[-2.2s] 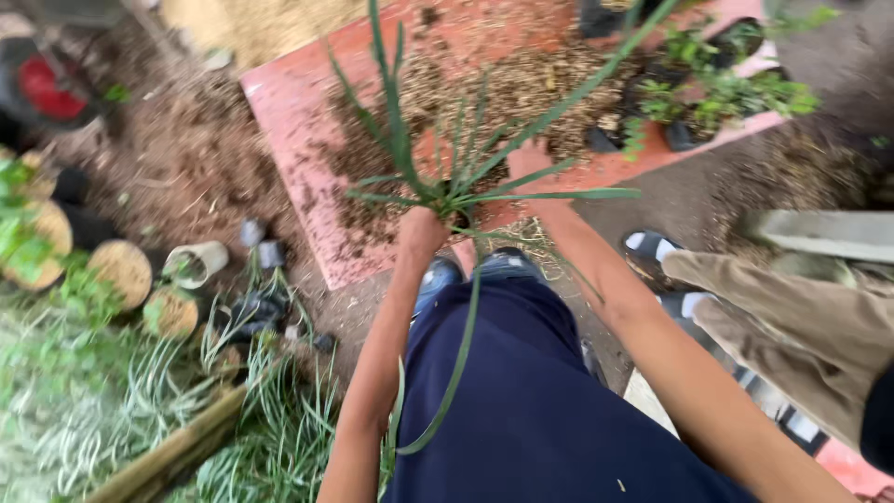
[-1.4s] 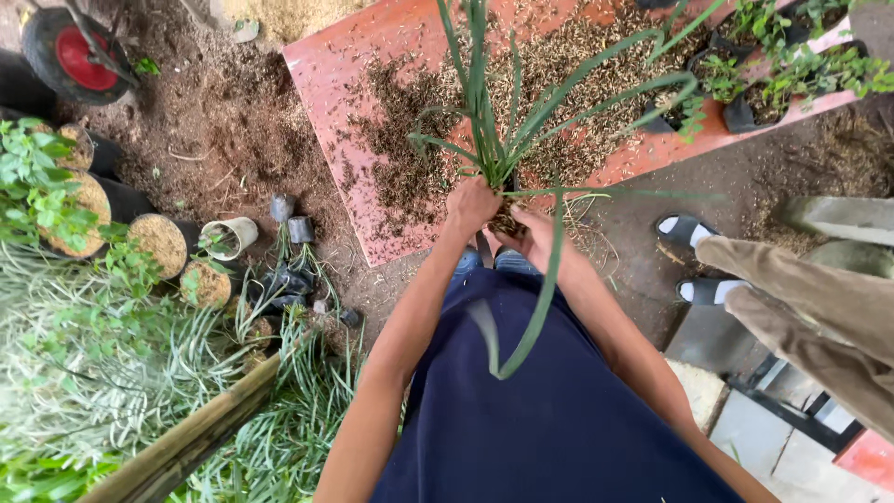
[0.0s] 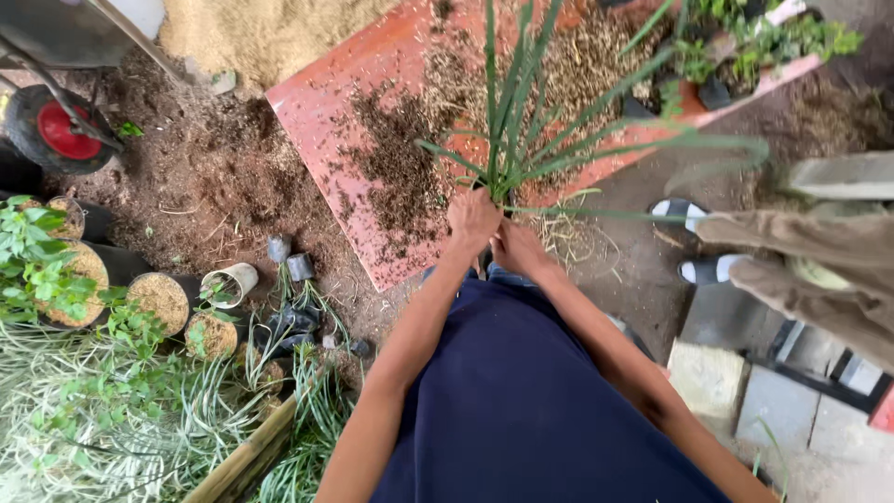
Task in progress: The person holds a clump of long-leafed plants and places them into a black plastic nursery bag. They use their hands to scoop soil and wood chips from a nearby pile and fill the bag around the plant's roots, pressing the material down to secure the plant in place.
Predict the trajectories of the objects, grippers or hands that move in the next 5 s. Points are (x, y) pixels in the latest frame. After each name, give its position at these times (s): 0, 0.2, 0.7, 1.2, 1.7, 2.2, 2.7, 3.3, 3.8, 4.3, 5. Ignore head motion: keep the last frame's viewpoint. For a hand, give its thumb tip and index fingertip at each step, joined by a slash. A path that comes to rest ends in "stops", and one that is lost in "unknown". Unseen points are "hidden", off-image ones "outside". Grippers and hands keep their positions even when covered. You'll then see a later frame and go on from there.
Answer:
clump of long-leafed green plants: (503, 175) (506, 181) (510, 185) (512, 187) (519, 195) (517, 205) (521, 203) (519, 197) (509, 193) stops
left hand: (497, 217)/(489, 216) (506, 208)/(491, 207) (511, 206)/(486, 207) (497, 221)/(473, 190) (493, 223)/(490, 188) (489, 219)/(495, 190) (498, 225)/(491, 200) (499, 219)/(489, 196) (492, 220)/(483, 187) (471, 237)/(462, 215) (485, 185)/(485, 180)
right hand: (492, 242)/(490, 237) (518, 246)/(514, 236) (504, 195)/(507, 192) (525, 185)/(543, 136) (496, 162)/(489, 149) (508, 199)/(498, 183) (489, 201)/(467, 199) (501, 190)/(488, 161) (496, 187)/(485, 177) (485, 205)/(487, 170) (481, 185)/(480, 171)

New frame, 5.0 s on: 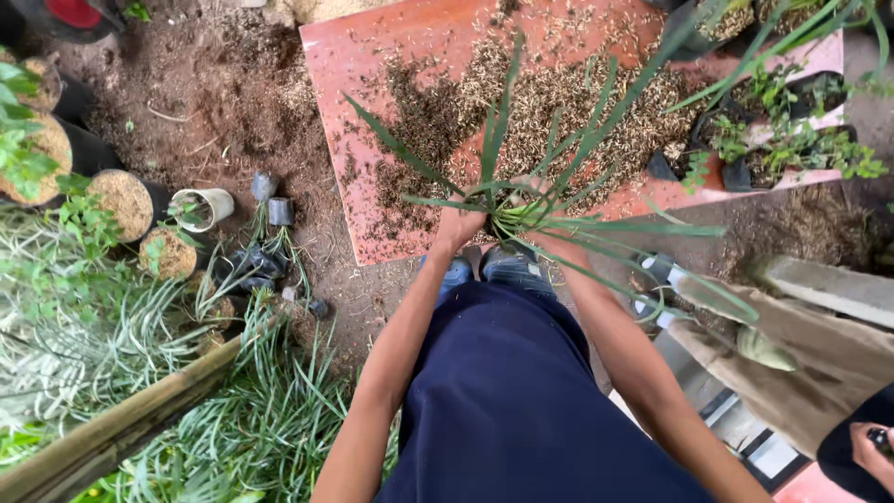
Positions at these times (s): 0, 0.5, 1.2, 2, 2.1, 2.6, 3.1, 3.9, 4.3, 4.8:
clump of long-leafed green plants: (514, 210) (518, 213) (514, 208) (514, 216) (506, 221) (512, 212) (511, 211) (501, 194) (502, 191) (501, 186)
left hand: (500, 194)/(501, 189) (505, 204)/(506, 193) (499, 193)/(493, 192) (503, 205)/(503, 196) (508, 194)/(507, 186) (506, 189)/(506, 185) (498, 191)/(495, 197) (492, 194)/(488, 207) (510, 192)/(502, 198) (501, 185)/(502, 191)
right hand: (496, 194)/(499, 179) (499, 184)/(502, 188) (501, 189)/(502, 183) (497, 202)/(492, 204) (484, 202)/(483, 201) (503, 198)/(505, 204) (494, 184)/(500, 189) (502, 203)/(498, 207) (521, 191)/(518, 185) (520, 198)/(517, 217)

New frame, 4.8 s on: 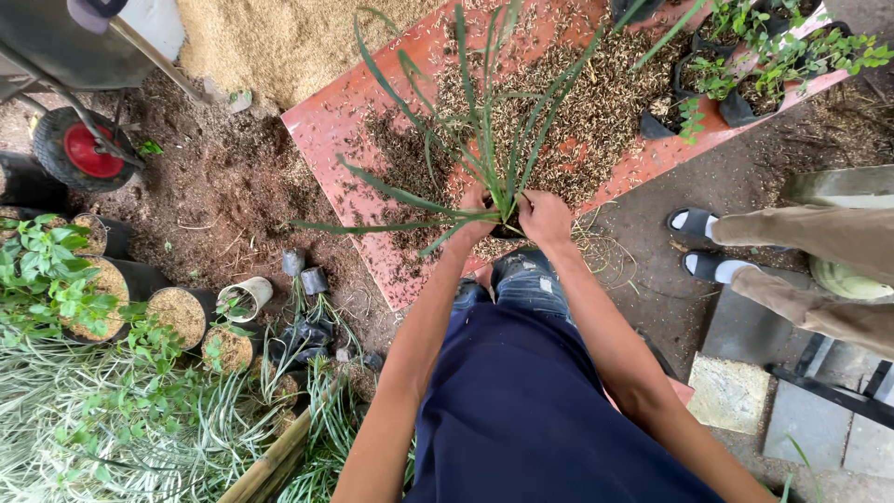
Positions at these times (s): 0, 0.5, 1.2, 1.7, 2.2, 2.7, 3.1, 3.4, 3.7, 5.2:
clump of long-leafed green plants: (500, 198) (504, 198) (479, 207) (475, 217) (470, 227) (473, 223) (458, 205) (477, 221) (474, 223) (467, 223)
small black plastic nursery bag: (507, 221) (507, 223) (498, 218) (498, 224) (484, 215) (486, 208) (484, 215) stops
left hand: (500, 198)/(502, 202) (513, 196)/(506, 190) (481, 196)/(489, 201) (500, 201)/(513, 203) (480, 199)/(471, 181) (494, 187)/(498, 177) (488, 195)/(491, 187) (497, 200)/(500, 183) (507, 203)/(513, 197) (483, 211)/(479, 200)
right hand: (521, 204)/(524, 222) (523, 211)/(516, 209) (504, 200)/(501, 190) (490, 211)/(492, 204) (493, 216)/(491, 202) (483, 202)/(487, 190) (488, 195)/(487, 191) (501, 217)/(493, 214) (504, 197)/(499, 207) (486, 209)/(485, 199)

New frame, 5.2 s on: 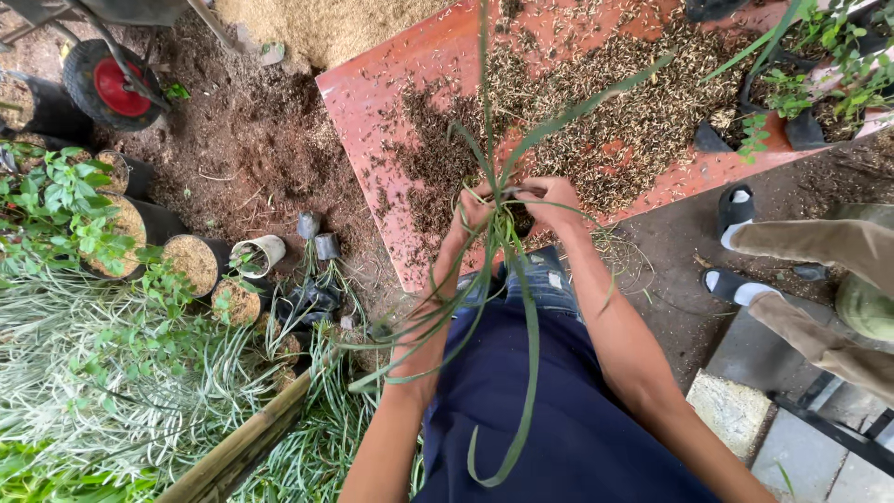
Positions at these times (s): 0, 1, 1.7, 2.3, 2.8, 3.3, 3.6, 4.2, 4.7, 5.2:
clump of long-leafed green plants: (497, 217) (502, 220) (515, 221) (516, 219) (524, 206) (525, 212) (521, 211) (516, 208) (495, 224) (509, 209)
small black plastic nursery bag: (513, 215) (516, 213) (519, 219) (522, 211) (528, 208) (524, 225) (528, 226) (534, 222) (529, 221) (527, 209)
left hand: (516, 206)/(513, 194) (536, 207)/(530, 192) (525, 198)/(525, 189) (521, 197)/(517, 190) (515, 208)/(516, 194) (555, 239)/(526, 196) (558, 215)/(540, 207) (541, 207)/(538, 207) (524, 208)/(530, 220) (505, 227)/(509, 225)
right hand: (519, 204)/(519, 193) (528, 211)/(521, 210) (522, 200)/(525, 203) (535, 209)/(536, 205) (530, 219)/(556, 187) (521, 236)/(508, 204) (544, 228)/(506, 196) (550, 277)/(523, 224) (553, 222)/(575, 160) (567, 185)/(570, 164)

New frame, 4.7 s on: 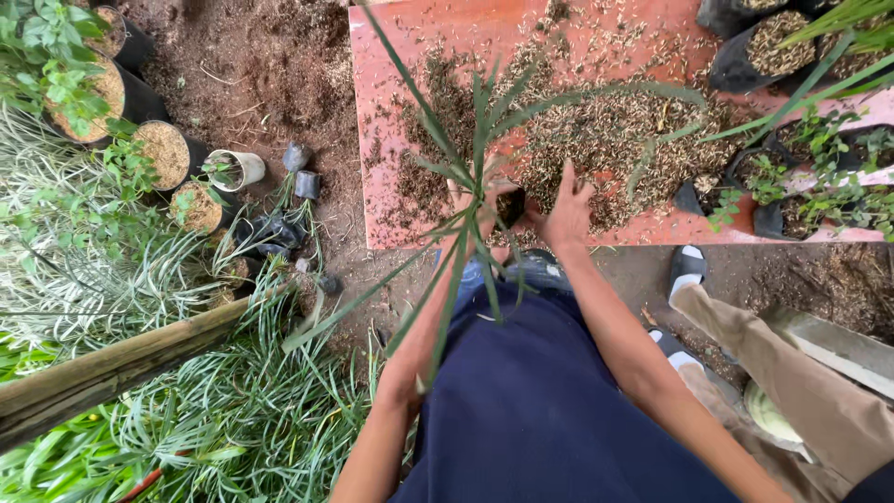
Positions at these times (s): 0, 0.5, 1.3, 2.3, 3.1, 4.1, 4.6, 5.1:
clump of long-leafed green plants: (475, 198) (494, 192) (497, 196) (498, 200) (502, 186) (507, 188) (508, 187) (521, 178)
small black plastic nursery bag: (507, 207) (510, 198) (512, 203) (497, 200) (501, 164) (513, 181) (517, 188) (516, 198)
left hand: (507, 192)/(509, 206) (484, 207)/(489, 208) (503, 212)/(505, 198) (487, 218)/(463, 193) (501, 178)/(485, 156) (508, 166)/(514, 153) (523, 165)/(524, 161) (527, 172)/(535, 177)
right hand: (530, 219)/(570, 168) (554, 188)/(564, 170) (601, 186)/(577, 199) (500, 202)/(507, 200) (501, 182)/(485, 189) (521, 183)/(521, 202) (514, 180)/(525, 181) (526, 185)/(528, 187)

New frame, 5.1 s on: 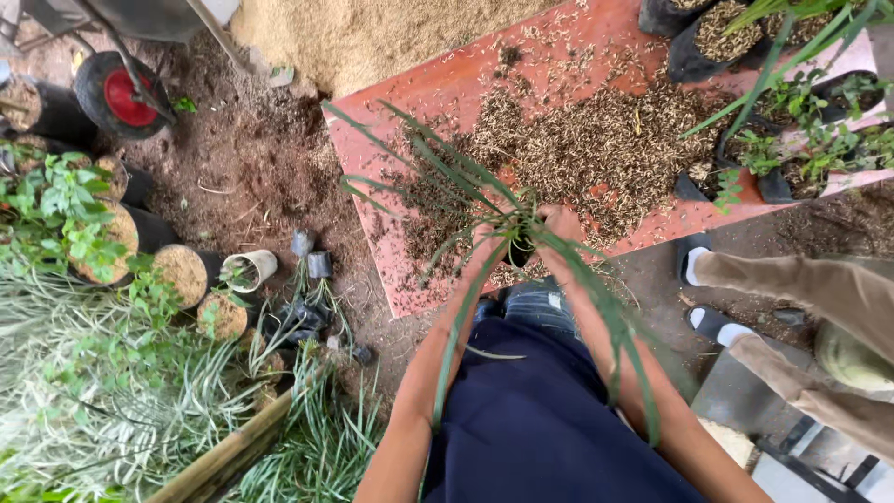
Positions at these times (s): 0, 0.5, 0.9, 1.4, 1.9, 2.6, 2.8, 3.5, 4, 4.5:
clump of long-leafed green plants: (518, 224) (519, 233) (518, 227) (524, 236) (520, 230) (522, 234) (520, 229) (517, 237) (511, 241) (507, 249)
left hand: (523, 218)/(531, 220) (509, 228)/(520, 223) (507, 239)/(516, 233) (515, 229)/(529, 231) (527, 233)/(518, 218) (515, 255)/(517, 268) (507, 267)/(515, 271) (514, 264)/(509, 280) (510, 238)/(505, 229) (517, 253)/(509, 240)
right hand: (526, 227)/(527, 229) (514, 229)/(514, 221) (510, 224)/(522, 227) (515, 224)/(520, 231) (514, 235)/(519, 221) (516, 275)/(530, 229) (513, 269)/(533, 237) (509, 261)/(538, 235) (500, 250)/(535, 233) (492, 250)/(532, 231)

